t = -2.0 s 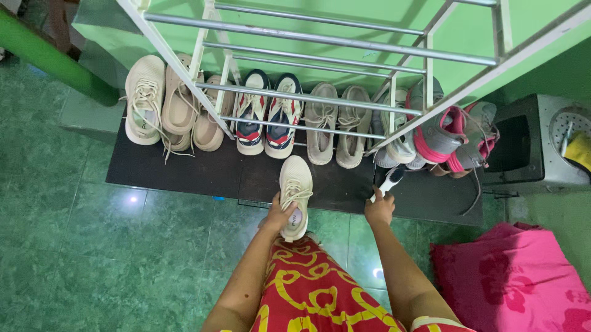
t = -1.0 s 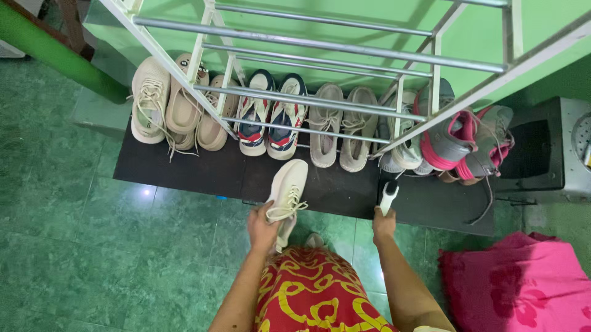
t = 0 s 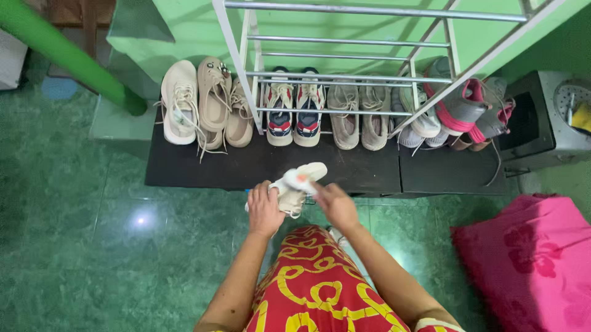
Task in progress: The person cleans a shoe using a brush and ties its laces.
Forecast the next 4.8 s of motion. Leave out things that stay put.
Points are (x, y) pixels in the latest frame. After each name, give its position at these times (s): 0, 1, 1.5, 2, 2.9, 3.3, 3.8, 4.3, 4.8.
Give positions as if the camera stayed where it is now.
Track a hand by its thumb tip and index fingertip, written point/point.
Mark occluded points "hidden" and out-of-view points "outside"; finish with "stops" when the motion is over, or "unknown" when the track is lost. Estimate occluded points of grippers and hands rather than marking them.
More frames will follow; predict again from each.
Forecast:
cream lace-up sneaker: (289, 188) (307, 189) (310, 181) (308, 180) (315, 183) (309, 181) (312, 185) (312, 187) (315, 183)
white shoe brush with orange dot: (304, 184) (350, 156) (328, 191) (333, 187) (360, 156) (354, 157) (353, 158) (353, 159) (350, 153)
left hand: (283, 204)/(275, 189) (288, 188)/(291, 176) (287, 183)/(291, 182) (285, 185)/(286, 178) (299, 192)/(303, 174) (309, 195)/(313, 179) (311, 201)/(317, 186) (305, 198)/(312, 185) (292, 191)/(299, 177)
right hand: (316, 199)/(314, 184) (359, 174)/(362, 159) (345, 202)/(341, 187) (346, 205)/(340, 189) (365, 173)/(368, 157) (362, 172)/(365, 158) (364, 171)/(366, 159) (364, 171)/(365, 160) (361, 170)/(363, 156)

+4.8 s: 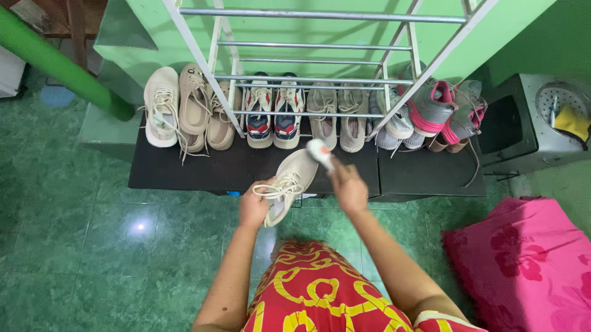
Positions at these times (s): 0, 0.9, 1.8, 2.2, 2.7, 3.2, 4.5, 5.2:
cream lace-up sneaker: (290, 185) (279, 182) (272, 178) (274, 180) (283, 188) (287, 187) (283, 174) (290, 173)
white shoe brush with orange dot: (323, 156) (289, 185) (284, 194) (281, 192) (314, 163) (324, 156) (330, 161) (309, 160)
left hand: (268, 194)/(275, 180) (257, 186)/(258, 179) (250, 187)/(251, 180) (253, 186)/(255, 181) (261, 189)/(263, 182) (267, 193)/(275, 179) (262, 188)/(265, 172) (278, 206)/(266, 180)
right hand: (334, 173)/(335, 159) (307, 193)/(305, 177) (302, 208)/(296, 191) (304, 202)/(298, 183) (320, 181)/(319, 165) (333, 172)/(335, 158) (328, 174)/(335, 168) (323, 180)/(321, 164)

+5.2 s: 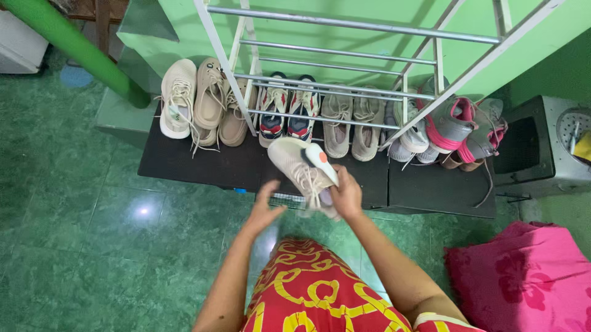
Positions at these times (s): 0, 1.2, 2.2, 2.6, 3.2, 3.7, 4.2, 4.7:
cream lace-up sneaker: (302, 174) (298, 190) (295, 193) (299, 189) stops
white shoe brush with orange dot: (321, 163) (340, 186) (326, 189) (300, 198) (307, 188) (321, 180) (334, 181) (339, 185)
left hand: (286, 206)/(277, 180) (272, 199)/(268, 191) (269, 201)/(265, 192) (269, 199)/(265, 191) (272, 194)/(267, 188) stops
right hand: (334, 184)/(334, 169) (345, 201)/(347, 187) (332, 205)/(332, 189) (312, 219)/(310, 205) (319, 211)/(316, 195) (326, 201)/(323, 183) (339, 197)/(340, 183) (341, 202)/(342, 186)

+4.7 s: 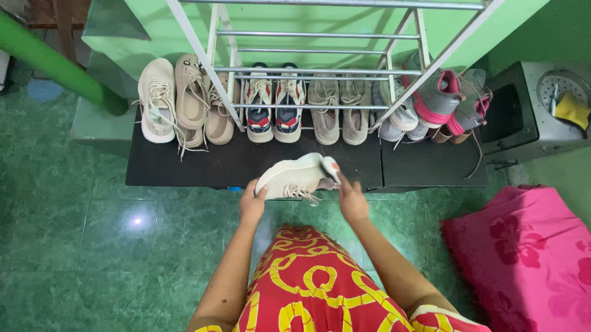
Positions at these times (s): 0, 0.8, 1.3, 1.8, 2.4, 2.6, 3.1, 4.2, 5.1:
cream lace-up sneaker: (295, 178) (294, 179) (298, 177) (312, 169) (315, 158) (316, 159) (297, 168) (301, 176) (296, 174)
white shoe brush with orange dot: (333, 171) (304, 169) (344, 158) (316, 142) (295, 161) (295, 162) (304, 160) (315, 163) (334, 171)
left hand: (266, 187)/(260, 179) (267, 189)/(260, 181) (263, 192)/(261, 184) (304, 191)/(277, 162) (314, 173)/(303, 145) (312, 164)/(296, 143) (291, 182)/(273, 154) (289, 194)/(296, 168) (279, 194)/(288, 166)
right hand: (337, 188)/(336, 172) (315, 192)/(310, 176) (335, 182)/(348, 159) (332, 173)/(331, 144) (318, 178)/(306, 158) (316, 178)/(305, 160) (315, 180)/(313, 163) (321, 184)/(322, 169) (337, 186)/(339, 172)

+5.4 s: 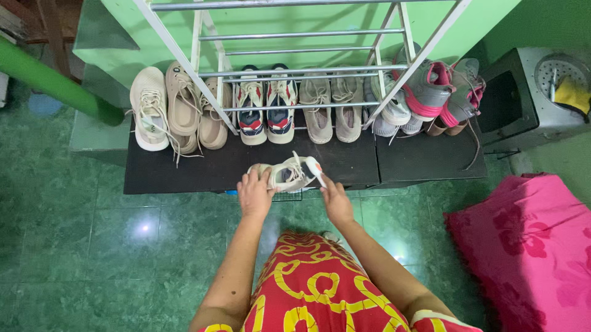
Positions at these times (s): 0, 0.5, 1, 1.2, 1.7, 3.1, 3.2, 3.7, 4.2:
white shoe brush with orange dot: (316, 171) (285, 187) (304, 172) (332, 164) (328, 163) (314, 156) (311, 161) (292, 162) (309, 166)
left hand: (277, 192)/(270, 168) (267, 179)/(255, 177) (256, 177)/(249, 175) (255, 179)/(250, 177) (270, 182)/(259, 174) (281, 182)/(289, 169) (280, 182)/(289, 169) (278, 190)/(287, 180) (276, 200)/(284, 184)
right hand: (323, 192)/(324, 177) (303, 205)/(298, 189) (316, 193)/(312, 178) (336, 181)/(337, 166) (335, 181)/(335, 166) (324, 176)/(324, 162) (322, 180)/(321, 166) (309, 181)/(307, 166) (318, 186)/(318, 172)

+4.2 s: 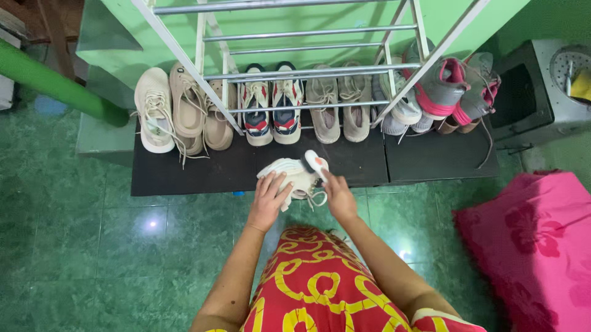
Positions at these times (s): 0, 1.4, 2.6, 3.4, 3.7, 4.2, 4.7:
cream lace-up sneaker: (290, 180) (292, 180) (282, 179) (324, 180) (332, 178) (337, 173) (343, 163)
white shoe brush with orange dot: (317, 166) (318, 176) (338, 174) (395, 173) (399, 164) (396, 152) (399, 143)
left hand: (283, 201)/(292, 185) (283, 192)/(275, 178) (256, 179)/(251, 182) (303, 174)/(294, 172) (312, 175)/(304, 176) (318, 174)/(310, 176) (322, 166)/(314, 169)
right hand: (326, 187)/(325, 172) (326, 194)/(328, 182) (341, 189)/(344, 176) (388, 177)/(387, 171) (388, 171)/(395, 168) (389, 161)/(392, 162) (380, 165)/(380, 172)

